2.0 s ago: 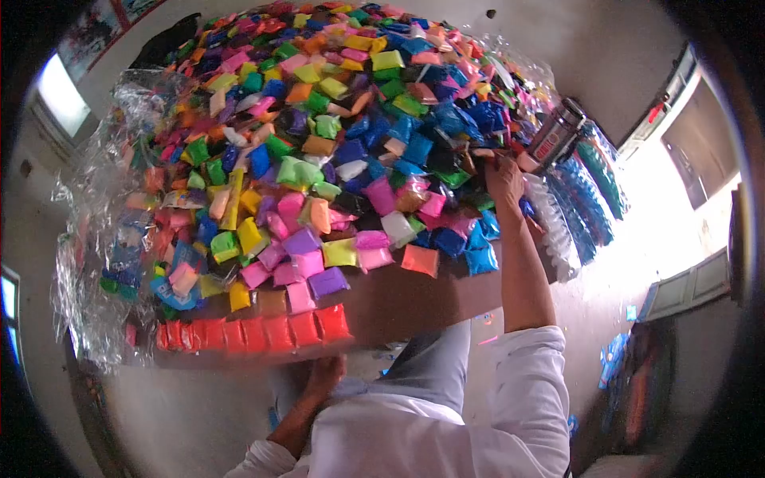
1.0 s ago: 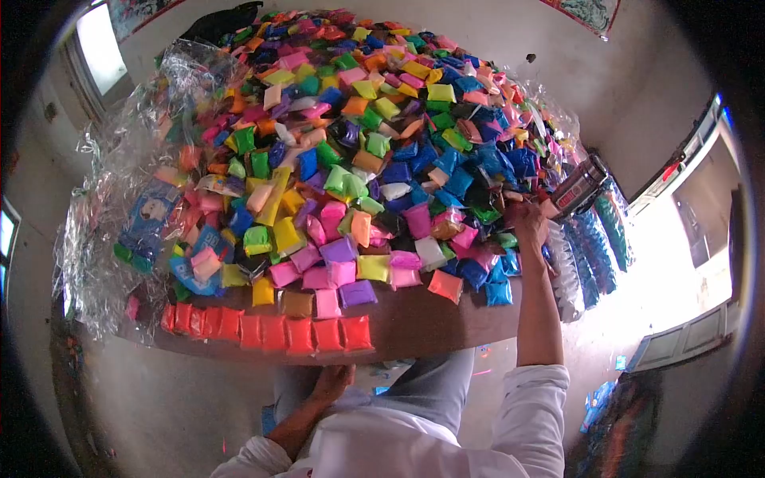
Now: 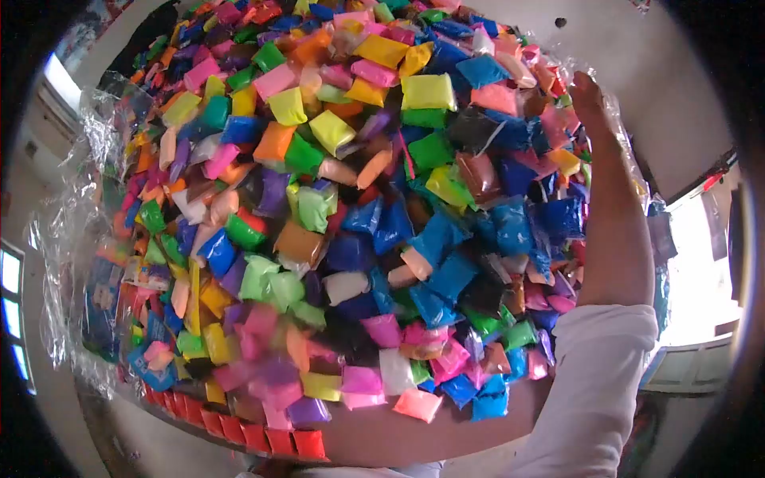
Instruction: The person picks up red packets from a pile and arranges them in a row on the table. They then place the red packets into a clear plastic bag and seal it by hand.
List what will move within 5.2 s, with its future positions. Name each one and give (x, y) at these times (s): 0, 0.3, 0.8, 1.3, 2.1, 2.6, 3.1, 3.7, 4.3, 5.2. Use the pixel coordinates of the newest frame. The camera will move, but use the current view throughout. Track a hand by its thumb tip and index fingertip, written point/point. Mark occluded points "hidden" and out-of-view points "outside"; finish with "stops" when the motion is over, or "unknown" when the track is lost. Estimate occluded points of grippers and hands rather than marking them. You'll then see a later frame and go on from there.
red packet: hidden (557, 85) (479, 368) (341, 476) outside outside outside outside outside outside
left hand: (331, 395)/(325, 397) (326, 386)/(323, 391) (317, 423)/(316, 430) outside/(330, 477) outside outside outside outside outside outside
right hand: (570, 86)/(572, 71) (552, 78)/(558, 79) (482, 394)/(480, 363) outside outside outside outside outside/(320, 476) outside/(325, 472) outside/(341, 472)

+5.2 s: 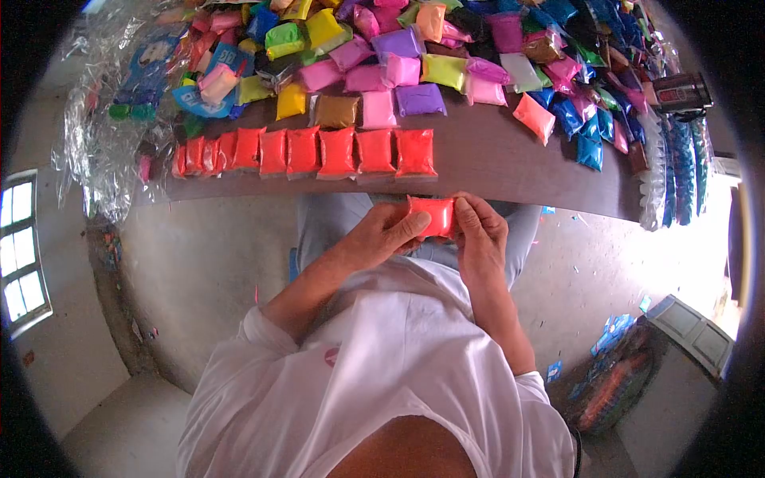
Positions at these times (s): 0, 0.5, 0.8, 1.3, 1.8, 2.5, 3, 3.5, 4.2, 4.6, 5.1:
red packet: (432, 216) (434, 217) (445, 196) (435, 206) (439, 210) (473, 198) (451, 153) stops
left hand: (428, 216)/(427, 235) (416, 199)/(420, 232) (398, 191)/(401, 231) (436, 229)/(435, 223) (436, 229)/(438, 231) (443, 232)/(429, 250) (412, 219)/(407, 236) (402, 216)/(400, 230) (389, 204)/(389, 224) stops
right hand: (464, 201)/(450, 196) (458, 217)/(454, 211) (469, 212)/(468, 208) (451, 222)/(442, 217) (454, 221)/(441, 214) (484, 205)/(479, 196) (466, 153)/(474, 144) (472, 164)/(482, 152) (508, 164)/(511, 155) stops

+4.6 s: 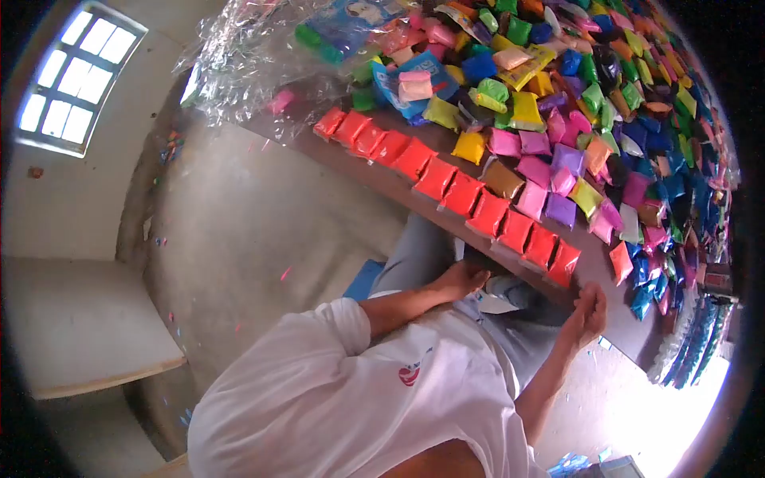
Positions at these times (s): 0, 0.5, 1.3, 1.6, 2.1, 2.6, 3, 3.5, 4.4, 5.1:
red packet: (414, 159) (414, 159) (414, 159) (414, 159) (414, 159) (409, 156) (417, 145) (502, 308) (519, 323) (508, 310)
left hand: (491, 274)/(478, 288) (491, 273)/(479, 287) (491, 274)/(478, 288) (492, 273)/(476, 288) (488, 275)/(476, 287) (476, 263)/(464, 280) (478, 263)/(466, 280) (491, 282)/(488, 304) (528, 316)/(515, 329) (512, 308)/(513, 310)
right hand: (590, 290)/(594, 284) (589, 291)/(593, 285) (588, 291)/(592, 285) (587, 291)/(591, 284) (569, 263)/(580, 252) (407, 160)/(418, 132) (420, 139)/(428, 130) (524, 297)/(517, 290) (542, 329)/(530, 321) (509, 326)/(510, 311)

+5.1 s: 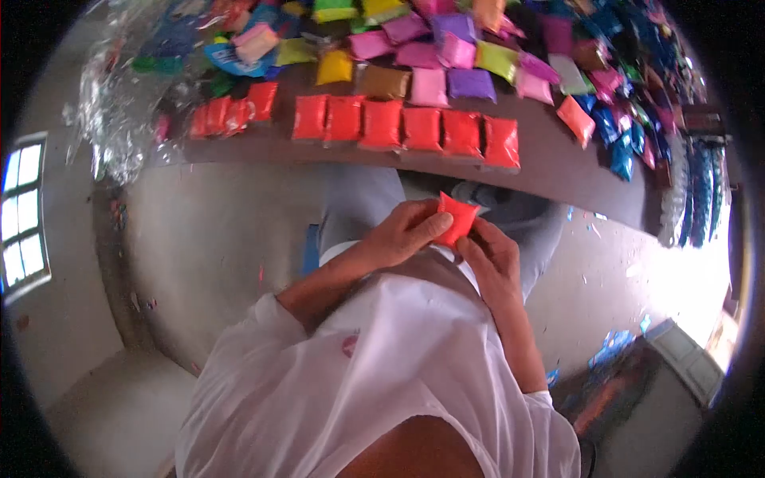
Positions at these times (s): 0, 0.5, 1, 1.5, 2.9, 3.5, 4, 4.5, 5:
red packet: (502, 142) (502, 142) (502, 142) (502, 142) hidden (466, 139) stops
red packet: (454, 221) (436, 209) (386, 147) (273, 110) stops
left hand: (451, 220)/(461, 220) (421, 209)/(436, 211) (371, 188)/(378, 224) (374, 188)/(378, 212) (391, 183)/(392, 210) (396, 187)/(396, 207) (410, 186)/(408, 206) stops
right hand: (459, 241)/(457, 222) (431, 219)/(430, 202) (371, 155)/(384, 121) (257, 110)/(259, 91) (412, 153)/(418, 113) (440, 135)/(444, 109) (476, 166)/(494, 138) (463, 159)/(482, 130) (502, 121)/(504, 111)

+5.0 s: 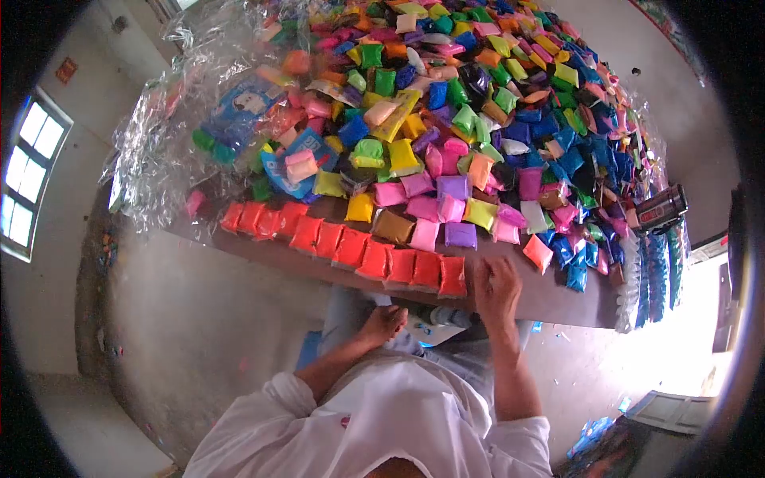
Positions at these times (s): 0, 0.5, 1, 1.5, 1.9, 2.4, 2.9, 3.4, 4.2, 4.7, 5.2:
red packet: hidden hidden hidden hidden (515, 138) (470, 325) (454, 331) (460, 343) (460, 348) (458, 349) (454, 342)
left hand: (405, 312)/(399, 326) (399, 307)/(396, 323) (404, 304)/(399, 320) (395, 302)/(391, 319) (405, 308)/(398, 322) (442, 331)/(435, 344) (451, 327)/(448, 337) (455, 336)/(445, 349) (471, 352)/(462, 351) (468, 361)/(456, 355) (462, 346)/(447, 344)
right hand: (479, 264)/(481, 256) (479, 126)/(463, 116) (475, 114)/(470, 108) (455, 124)/(463, 116) (529, 148)/(512, 144) (480, 337)/(469, 319) (456, 347)/(447, 341) (476, 341)/(461, 331) (478, 341)/(467, 338) (473, 338)/(464, 338) (482, 335)/(470, 330)

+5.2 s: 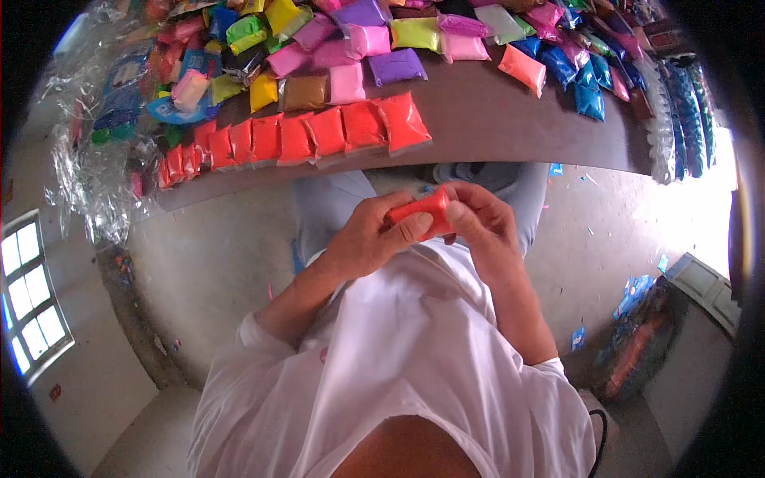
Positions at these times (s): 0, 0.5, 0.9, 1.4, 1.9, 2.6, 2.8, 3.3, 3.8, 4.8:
red packet: (422, 216) (411, 200) (410, 202) (427, 182) (429, 184) (432, 185) (433, 185) (434, 182) (428, 180) (442, 119)
left hand: (432, 223)/(417, 221) (405, 192)/(415, 205) (392, 182)/(413, 208) (418, 186)/(430, 193) (428, 178)/(435, 190) (408, 160)/(421, 187) (408, 156)/(421, 183) (416, 168)/(424, 183) (421, 178)/(423, 187) (402, 197)/(397, 208)
right hand: (460, 199)/(444, 194) (451, 205)/(443, 181) (439, 222)/(422, 182) (452, 186)/(431, 189) (468, 189)/(450, 182) (448, 188)/(434, 178) (457, 182)/(445, 172) (438, 190)/(431, 178) (447, 190)/(441, 173) (453, 141)/(469, 114)

